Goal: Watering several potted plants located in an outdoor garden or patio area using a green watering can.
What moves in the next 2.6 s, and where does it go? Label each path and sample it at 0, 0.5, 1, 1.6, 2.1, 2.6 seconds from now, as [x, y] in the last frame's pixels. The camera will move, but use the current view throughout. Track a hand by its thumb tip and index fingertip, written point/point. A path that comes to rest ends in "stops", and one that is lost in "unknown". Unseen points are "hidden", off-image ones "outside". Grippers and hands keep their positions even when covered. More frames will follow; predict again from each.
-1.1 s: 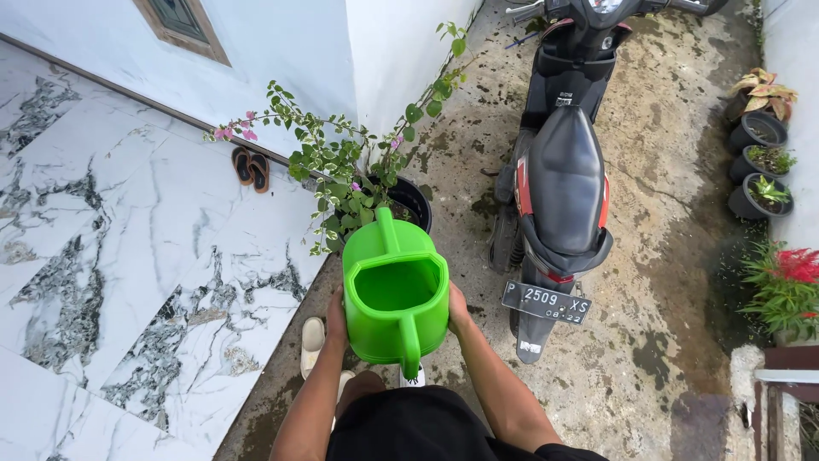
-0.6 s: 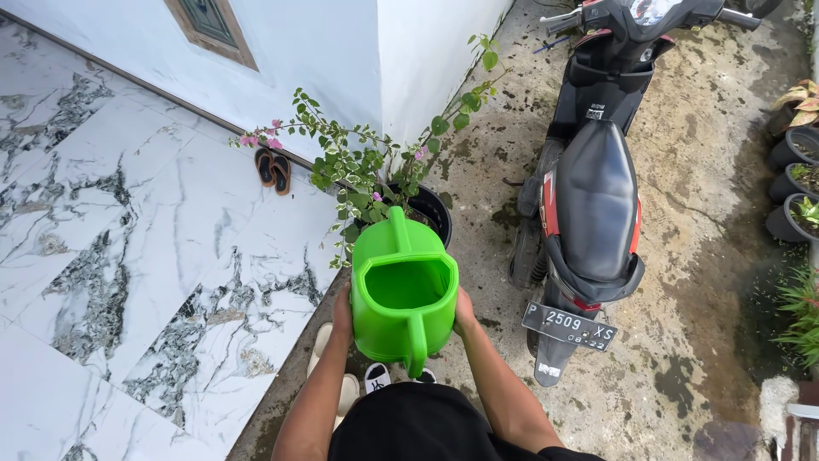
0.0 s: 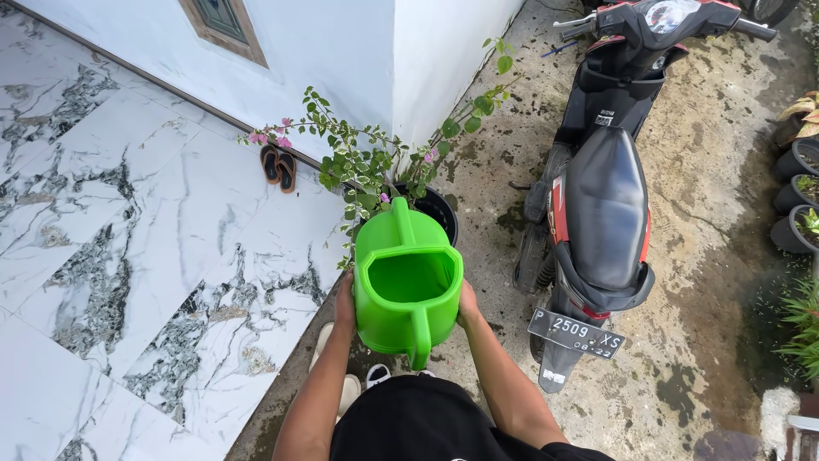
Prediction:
green watering can: [407, 282] [403, 279] [385, 279] [392, 286] [406, 283] [406, 278]
left hand: [349, 273]/[355, 265] [343, 273]/[352, 264] [325, 279]/[333, 270] [333, 282]/[340, 273] [349, 275]/[359, 266] [350, 268]/[361, 258]
right hand: [449, 270]/[439, 270] [445, 266]/[435, 267] [425, 262]/[414, 262] [431, 271]/[423, 271] [451, 271]/[440, 269] [452, 267]/[443, 262]

